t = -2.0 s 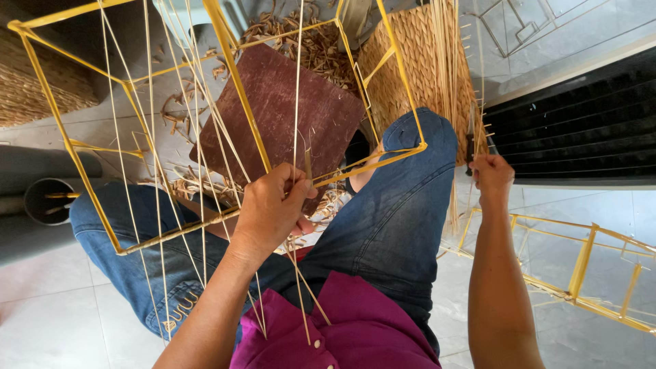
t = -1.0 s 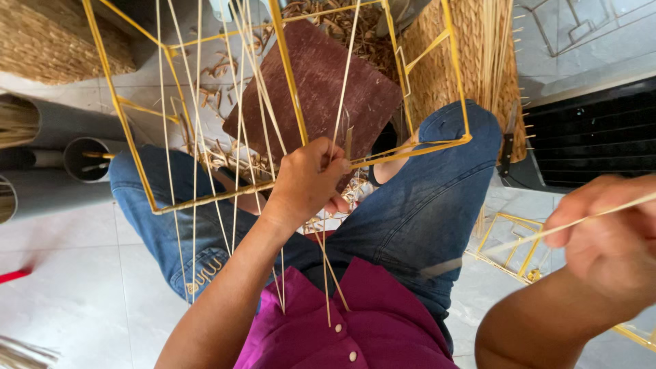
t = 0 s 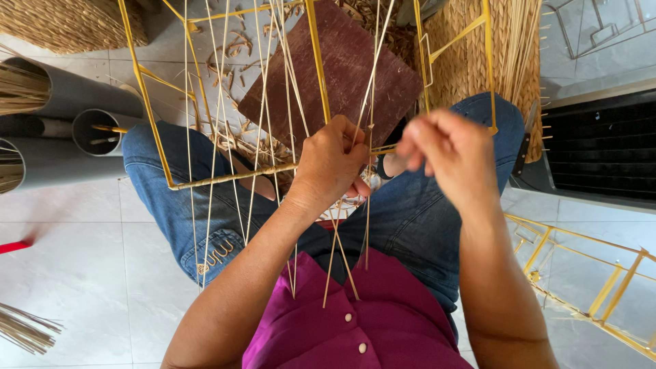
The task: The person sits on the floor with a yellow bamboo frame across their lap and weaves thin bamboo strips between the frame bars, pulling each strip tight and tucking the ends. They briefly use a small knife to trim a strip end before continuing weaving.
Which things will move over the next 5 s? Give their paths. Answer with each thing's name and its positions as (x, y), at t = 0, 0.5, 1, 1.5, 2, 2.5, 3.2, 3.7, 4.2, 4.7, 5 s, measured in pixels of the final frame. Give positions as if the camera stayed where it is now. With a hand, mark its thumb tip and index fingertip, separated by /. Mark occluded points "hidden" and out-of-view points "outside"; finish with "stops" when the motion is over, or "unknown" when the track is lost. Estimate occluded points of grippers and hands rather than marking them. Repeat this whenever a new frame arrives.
thin bamboo strip: (373, 92) (366, 116) (368, 110) (375, 104) (374, 103) (366, 99) (368, 99) (368, 94) (364, 73) stops
long thin bamboo strip: (369, 82) (365, 86) (368, 90) (369, 89) (372, 88) (370, 90) (369, 89) (353, 84) (418, 68) (333, 52) (312, 58)
left hand: (362, 147)/(360, 144) (361, 145)/(356, 141) (360, 144)/(358, 138) (359, 144)/(373, 142) (369, 140)/(368, 150) (369, 138)/(367, 145) (337, 192)/(336, 178) (349, 166)/(340, 144) (368, 143)/(370, 144) (357, 148)/(349, 146) (359, 148)/(368, 152)
right hand: (406, 134)/(402, 136) (380, 201)/(376, 208) (387, 186)/(369, 184) (371, 156)/(365, 118) (384, 158)/(381, 160) (385, 149)/(383, 159) (394, 137)/(388, 151) (399, 135)/(391, 149) (398, 137)/(390, 151) (396, 136)/(386, 148) (396, 136)/(385, 149)

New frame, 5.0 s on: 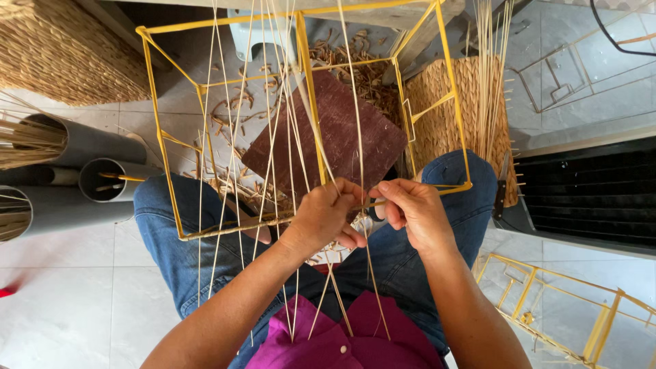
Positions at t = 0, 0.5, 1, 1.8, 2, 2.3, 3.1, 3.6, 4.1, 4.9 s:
yellow box-shaped frame: (312, 113) (309, 118) (312, 140) (313, 143) (312, 136) (311, 125) (316, 112) stops
flat tan binding fiber: hidden hidden outside outside outside (558, 56) (492, 225) (449, 160) (454, 177) (465, 182)
long thin bamboo strip: (311, 118) (449, 95) (504, 88) (499, 102) (493, 78) (452, 85) (401, 121) (401, 120) (402, 126) (400, 127)
left hand: (353, 195)/(361, 199) (363, 205)/(363, 217) (367, 228)/(363, 233) (366, 229)/(364, 230) (367, 224)/(364, 229) (366, 201)/(363, 209) (369, 194)/(364, 186) (364, 191)/(363, 184) (363, 190)/(362, 182) (368, 193)/(364, 182)
right hand: (386, 184)/(376, 195) (409, 156)/(396, 161) outside outside (480, 24)/(482, 22) (599, 135)/(613, 130) (524, 267)/(531, 261) (389, 200)/(385, 184) (379, 196)/(373, 169) (394, 215)/(384, 199)

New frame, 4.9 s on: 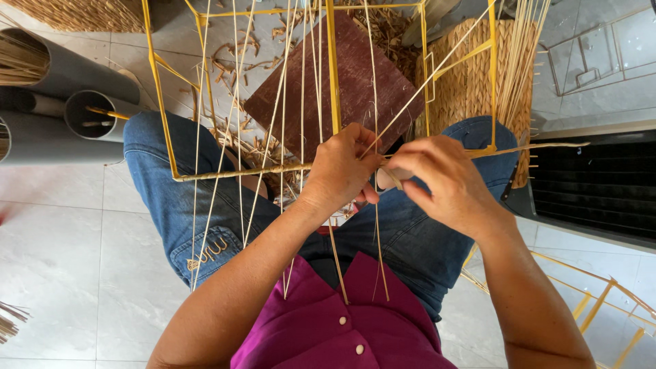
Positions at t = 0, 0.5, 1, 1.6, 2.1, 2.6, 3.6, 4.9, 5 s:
yellow box-shaped frame: (333, 62) (333, 61) (333, 61) (332, 60) (332, 61) (329, 63) (326, 64) (321, 63) (319, 59)
flat tan binding fiber: (487, 154) (465, 161) (483, 158) (413, 118) (394, 78) (395, 192) (434, 80) (429, 174) (428, 165)
long thin bamboo strip: (422, 87) (422, 87) (423, 89) (424, 88) (429, 88) (363, 73) (413, 92) (349, 89) (353, 87)
left hand: (378, 157)/(374, 146) (382, 154)/(374, 149) (380, 148)/(373, 145) (386, 151)/(371, 146) (386, 149)/(371, 146) (364, 140)/(366, 151) (374, 173)/(385, 156) (376, 159)/(371, 143) (378, 160)/(379, 154)
right hand: (403, 183)/(396, 163) (388, 145)/(384, 140) (408, 169)/(407, 153) (392, 133)/(386, 124) (397, 174)/(394, 146) (388, 186)/(382, 190) (479, 119)/(439, 118) (417, 128)/(399, 136) (415, 113)/(392, 119)

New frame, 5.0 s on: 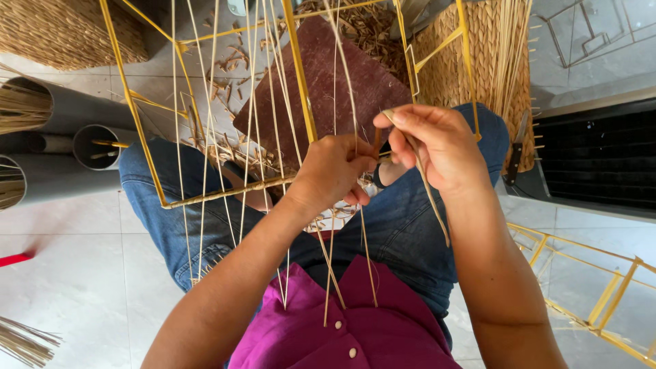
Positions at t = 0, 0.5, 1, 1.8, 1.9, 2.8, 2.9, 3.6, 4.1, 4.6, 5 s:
yellow box-shaped frame: (297, 70) (291, 76) (288, 72) (296, 79) stops
thin bamboo strip: (354, 108) (348, 111) (340, 114) (355, 105) (354, 107) (356, 110) (356, 108) (352, 111) (362, 114) (365, 110) (356, 106)
flat tan binding fiber: (418, 162) (389, 62) (372, 65) (378, 76) (374, 73) (373, 82) (376, 81) (353, 84) (333, 98) (395, 167) (417, 179)
thin bamboo strip: hidden hidden (503, 110) (592, 156) (590, 61) (371, 119) (370, 117) (374, 119) (375, 118) (369, 115) (360, 116)
long thin bamboo strip: (335, 92) (327, 92) (323, 95) (326, 95) (322, 97) (328, 106) (329, 108) (331, 107) (328, 110) (328, 106) (329, 102)
left hand: (368, 162)/(370, 155) (364, 162)/(363, 169) (360, 162)/(358, 168) (369, 151)/(366, 156) (371, 151)/(366, 154) (370, 151)/(364, 151) (368, 150)/(363, 149) (369, 151)/(360, 146) (365, 149)/(374, 149) (374, 145)/(372, 154) (376, 156)/(372, 149)
right hand: (398, 112)/(377, 120) (521, 134)/(517, 134) (504, 157)/(504, 158) outside (615, 69)/(616, 67) (407, 155)/(403, 155) (388, 186)/(383, 186) (383, 206)/(382, 213) (382, 167)/(375, 151) (385, 164)/(375, 166) (415, 164)/(403, 181)

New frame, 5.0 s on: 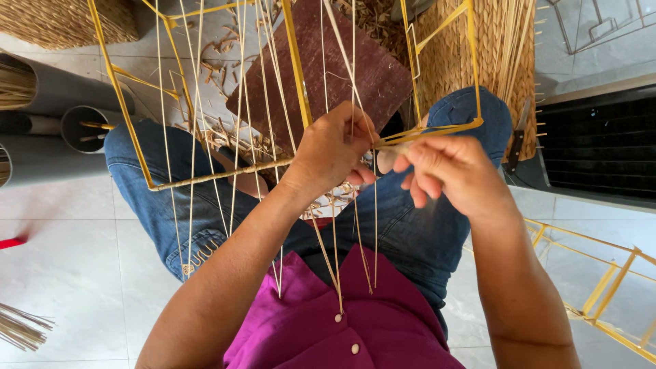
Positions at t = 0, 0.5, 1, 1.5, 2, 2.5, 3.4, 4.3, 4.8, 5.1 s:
yellow box-shaped frame: (295, 56) (293, 57) (294, 56) (292, 53) (291, 55) (290, 59) (279, 55) (278, 56) (286, 61) (286, 63)
thin bamboo strip: (354, 87) (361, 82) (363, 81) (369, 79) (366, 78) (341, 89) (334, 88) stops
flat tan binding fiber: (415, 164) (384, 67) (403, 167) (405, 153) (399, 69) (420, 156) (397, 52) (391, 55) (395, 57) (389, 58)
thin bamboo strip: (358, 97) (363, 92) (359, 87) (364, 84) (361, 83) (361, 96) (366, 93) (361, 91) (366, 83) (366, 85)
wider pale bamboo strip: hidden hidden hidden hidden hidden hidden (504, 97) (566, 101) (618, 146) (454, 43)
long thin bamboo strip: (325, 82) (327, 81) (329, 81) (329, 78) (329, 77) (322, 82) (312, 78) (314, 84) (321, 86) (322, 87)
left hand: (373, 140)/(369, 133) (376, 134)/(364, 131) (378, 136)/(366, 131) (384, 136)/(367, 125) (380, 130)/(366, 120) (347, 127)/(345, 103) (379, 139)/(377, 150) (379, 138)/(374, 142) (384, 133)/(378, 135) (384, 132)/(378, 135)
right hand: (414, 149)/(400, 167) (400, 158)/(389, 142) (406, 168)/(400, 177) (418, 149)/(401, 154) (384, 146)/(379, 129) (426, 152)/(410, 162) (501, 135)/(500, 133) (518, 180)/(520, 176) outside (460, 32)/(468, 22)

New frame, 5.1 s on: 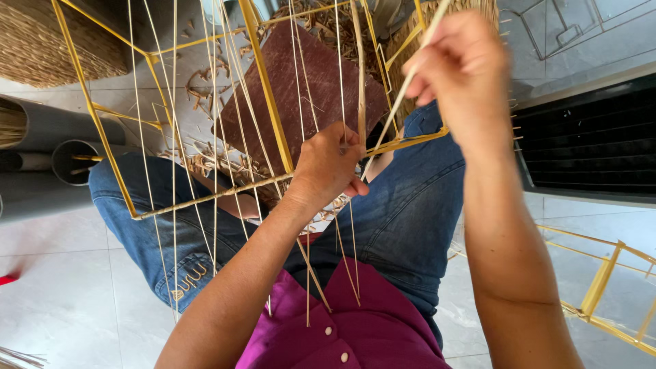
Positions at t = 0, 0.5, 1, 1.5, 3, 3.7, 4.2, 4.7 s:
yellow box-shaped frame: (264, 87) (268, 87) (268, 89) (269, 91) (266, 74) (268, 85) (271, 81) (250, 84)
thin bamboo strip: (313, 108) (318, 101) (317, 104) (319, 105) (317, 94) (319, 100) (317, 103) (311, 109)
flat tan binding fiber: (362, 77) (360, 75) (347, 84) (334, 105) (331, 116) (335, 105) (343, 94) (320, 93)
thin bamboo strip: (342, 103) (342, 101) (339, 103) (346, 104) (349, 87) (344, 94) (346, 85) (332, 100)
wider pale bamboo strip: (418, 59) (364, 100) (362, 107) (361, 109) (366, 87) (384, 109) (422, 95) hidden
long thin bamboo strip: (300, 108) (302, 107) (300, 109) (301, 110) (301, 94) (303, 100) (309, 103) (295, 110)
left hand: (363, 146)/(359, 149) (362, 146)/(358, 144) (359, 146)/(351, 140) (356, 145)/(365, 140) (357, 148)/(365, 147) (360, 148)/(355, 122) (359, 150)/(344, 105) (365, 180)/(366, 144)
right hand: (423, 49)/(428, 40) (389, 122)/(386, 117) (369, 190)/(364, 196) (374, 208)/(372, 212) outside (385, 194)/(374, 193) (632, 308)/(618, 295) (641, 212)/outside

